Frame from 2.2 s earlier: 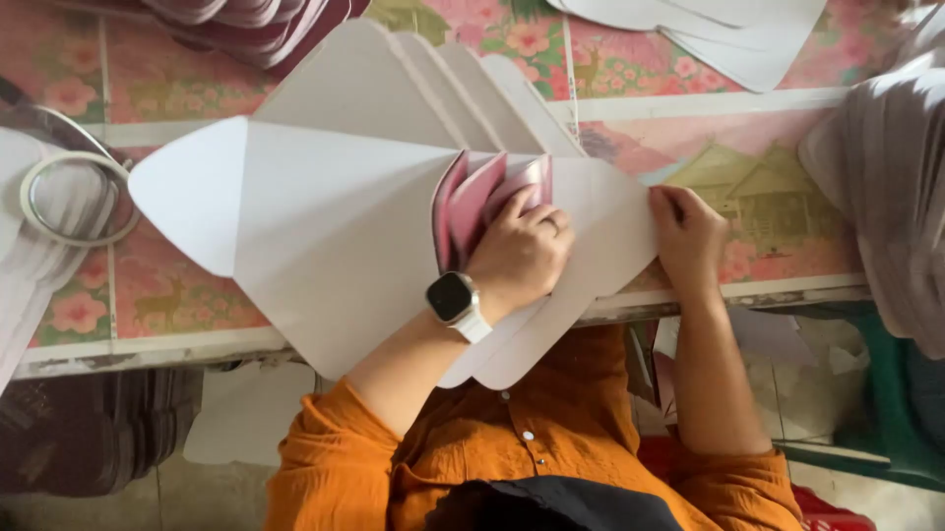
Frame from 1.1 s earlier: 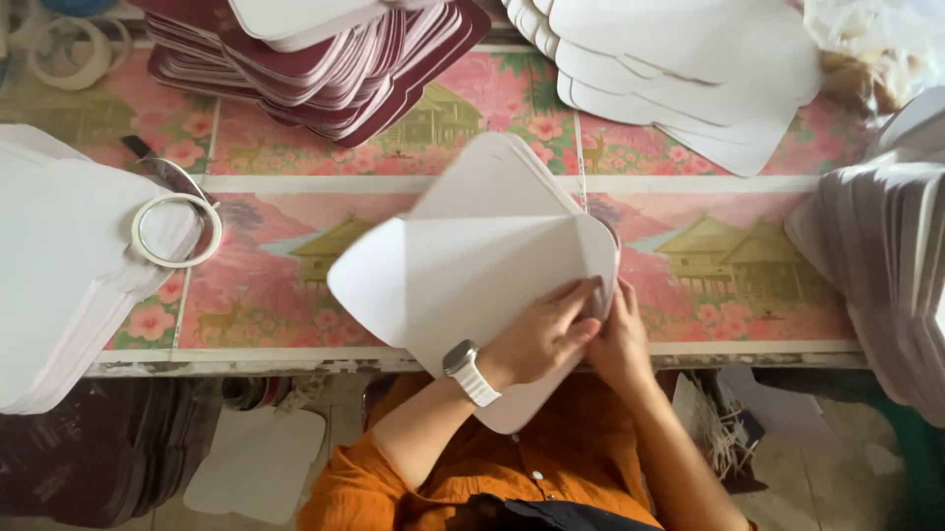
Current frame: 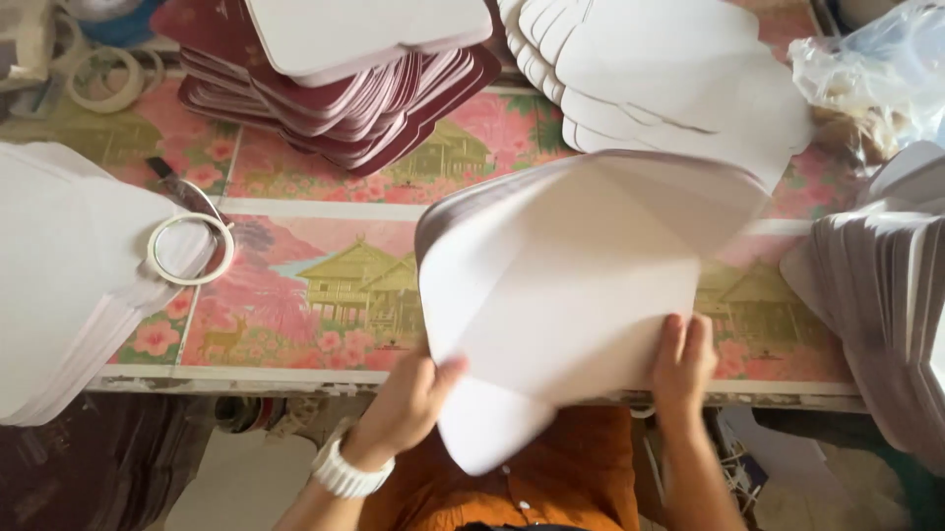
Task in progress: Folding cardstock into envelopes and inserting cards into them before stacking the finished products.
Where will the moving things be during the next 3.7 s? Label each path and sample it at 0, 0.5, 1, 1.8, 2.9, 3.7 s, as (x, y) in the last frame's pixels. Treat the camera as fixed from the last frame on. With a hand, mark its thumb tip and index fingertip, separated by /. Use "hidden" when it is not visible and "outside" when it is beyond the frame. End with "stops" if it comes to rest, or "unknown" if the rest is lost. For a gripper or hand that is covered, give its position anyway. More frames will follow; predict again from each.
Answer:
bunch of creased white and maroon envelope blanks: (569, 288) (546, 329) (554, 322) (545, 320) (523, 307) (507, 310)
left hand: (471, 359)/(469, 349) (597, 360)/(617, 330) (598, 354)/(621, 327) (603, 348)/(616, 333) (582, 323)/(598, 315) (576, 358)/(603, 335)
right hand: (677, 317)/(675, 324) (661, 305)/(677, 299) (741, 316)/(721, 316) (640, 319)/(671, 291) (625, 279)/(613, 269) (722, 311)/(709, 311)

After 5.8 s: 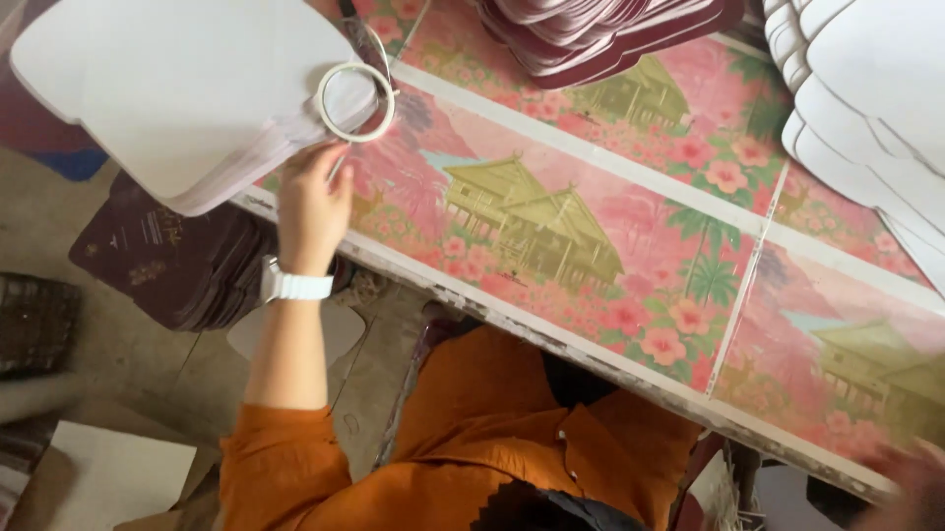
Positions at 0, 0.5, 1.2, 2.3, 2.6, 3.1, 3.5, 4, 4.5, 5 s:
thin white tape roll: (356, 102) (505, 241) outside stops
stack of flat white and maroon envelope blanks: hidden outside outside outside outside outside outside outside (609, 298) (551, 296)
left hand: (350, 171)/(347, 150) (504, 258)/(501, 262) (442, 186)/(441, 144) (137, 254)/(116, 252) (213, 262)/(178, 245) (493, 127)/(507, 120) outside (706, 47)/(701, 46) (448, 344)/(510, 356) (424, 317)/(422, 322)
right hand: (801, 495)/(795, 485) (725, 378)/(719, 370) (726, 382)/(715, 374) (617, 404)/(589, 448) (568, 388)/(562, 433) (635, 381)/(608, 394) (679, 355)/(674, 372) (726, 354)/(686, 334) (798, 360)/(735, 323) (643, 373)/(658, 327)

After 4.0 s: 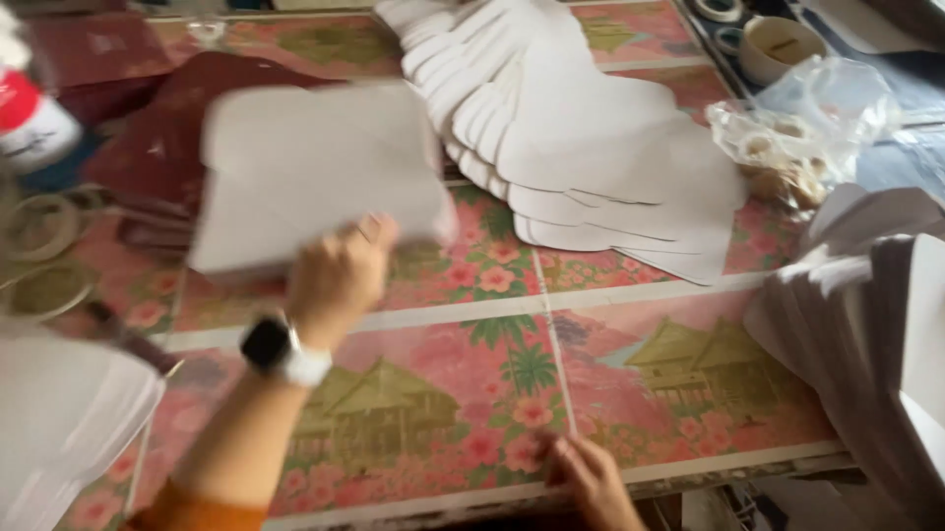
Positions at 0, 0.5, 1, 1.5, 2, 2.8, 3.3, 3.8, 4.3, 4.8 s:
stack of flat white and maroon envelope blanks: (317, 177) (423, 465) (375, 492) (496, 498) (497, 470) (520, 528) (520, 490) (489, 459) (501, 462) (506, 438)
left hand: (385, 234)/(383, 233) outside outside outside/(270, 474) outside/(247, 470) outside/(280, 457) (334, 529)/(297, 435) outside/(247, 440) (234, 501)/(207, 420) (313, 519)/(310, 389)
right hand: (561, 435)/(531, 429) (612, 407)/(562, 395) (495, 508)/(502, 441) (586, 474)/(607, 370) (613, 446)/(653, 364) (608, 487)/(632, 378) (610, 473)/(623, 399) (617, 471)/(622, 395) (654, 417)/(665, 357) (662, 366)/(716, 300)

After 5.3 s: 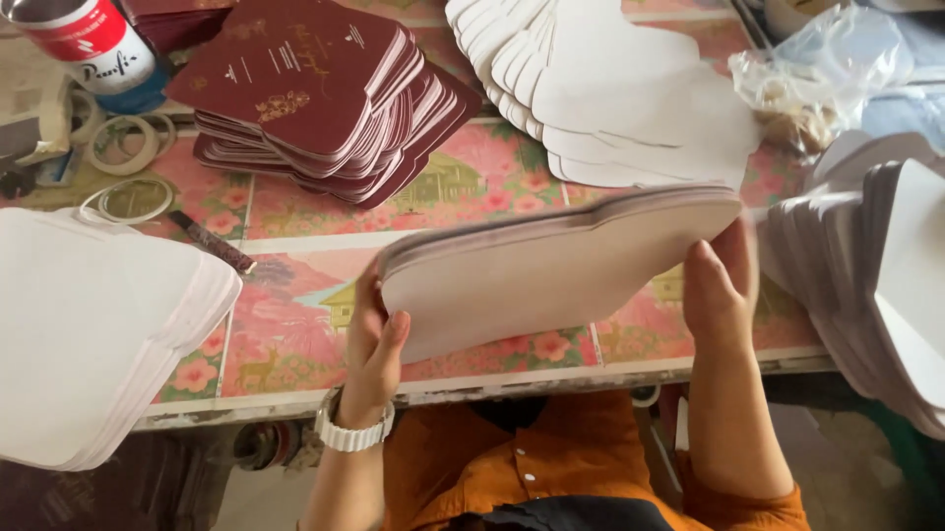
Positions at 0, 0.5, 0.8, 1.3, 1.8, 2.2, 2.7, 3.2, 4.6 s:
left hand: (399, 315)/(392, 252) (424, 259)/(429, 235) (434, 280)/(441, 255) (445, 297)/(440, 269) (426, 302)/(430, 267) (447, 289)/(443, 251) (457, 288)/(469, 254) (471, 294)/(471, 243) (416, 269)/(465, 233)
right hand: (699, 242)/(734, 187) (709, 244)/(735, 206) (717, 227)/(738, 200) (715, 232)/(730, 200) (722, 223)/(741, 200) (722, 248)/(746, 229) (716, 254)/(750, 233) (634, 280)/(633, 253) (549, 297)/(560, 275)

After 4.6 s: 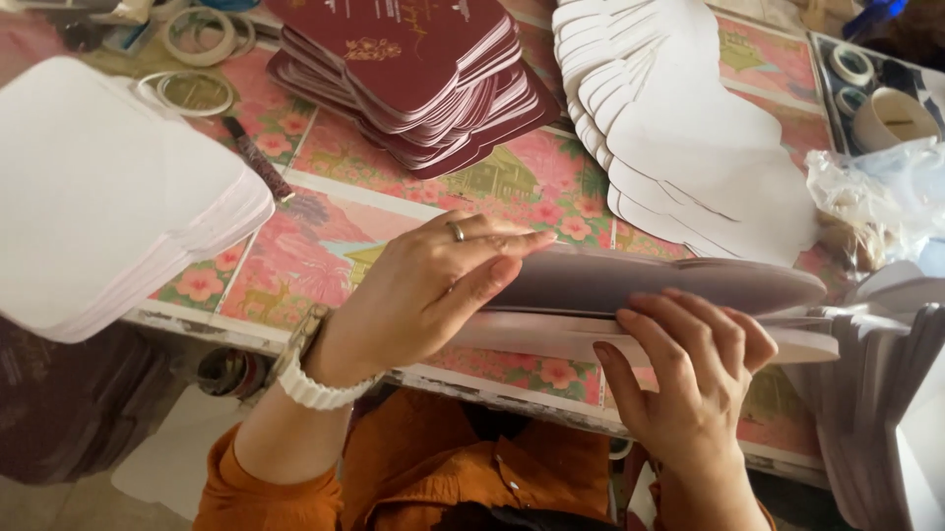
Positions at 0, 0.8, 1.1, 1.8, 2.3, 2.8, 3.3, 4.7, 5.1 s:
stack of flat white and maroon envelope blanks: (613, 307) (618, 291) (613, 307) (598, 300) (595, 293) (602, 305) (589, 305) (598, 306) (603, 305)
left hand: (510, 268)/(549, 245) (513, 273)/(537, 272) (521, 274)/(539, 260) (461, 235)/(492, 192) (438, 237)/(435, 271) (475, 289)/(493, 254) (455, 248)/(462, 265) (469, 292)/(456, 251) (502, 279)/(511, 241)
right hand: (604, 336)/(623, 318) (600, 326)/(629, 277) (599, 338)/(627, 295) (600, 342)/(626, 301) (599, 312)/(627, 273) (592, 322)/(624, 299) (597, 379)/(613, 352) (741, 336)/(768, 321) (722, 329)/(751, 264)

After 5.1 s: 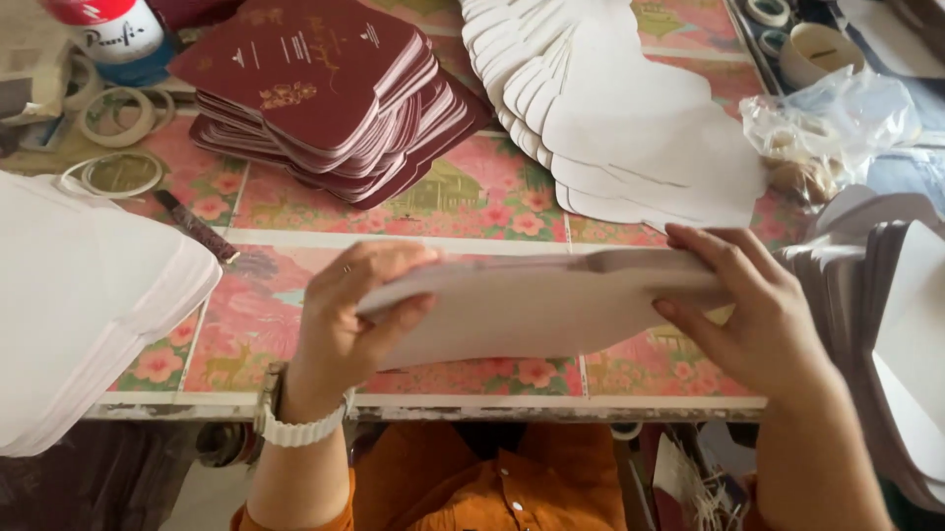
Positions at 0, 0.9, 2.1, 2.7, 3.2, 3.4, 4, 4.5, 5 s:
stack of flat white and maroon envelope blanks: (539, 302) (542, 294) (519, 305) (437, 349) (467, 339) (481, 328) (448, 325) (460, 336) (446, 335)
left hand: (431, 300)/(430, 261) (415, 318)/(397, 281) (400, 327)/(375, 295) (540, 373)/(552, 343) (543, 347)/(549, 334) (547, 348)/(552, 331) (528, 353)/(523, 353) (537, 342)/(545, 344) (538, 372)/(554, 343)
right hand: (664, 299)/(676, 229) (675, 291)/(683, 238) (663, 297)/(683, 247) (549, 314)/(570, 306) (594, 300)/(588, 300) (603, 293)/(603, 297) (529, 280)/(528, 259) (584, 303)/(591, 296) (583, 309)/(588, 300)

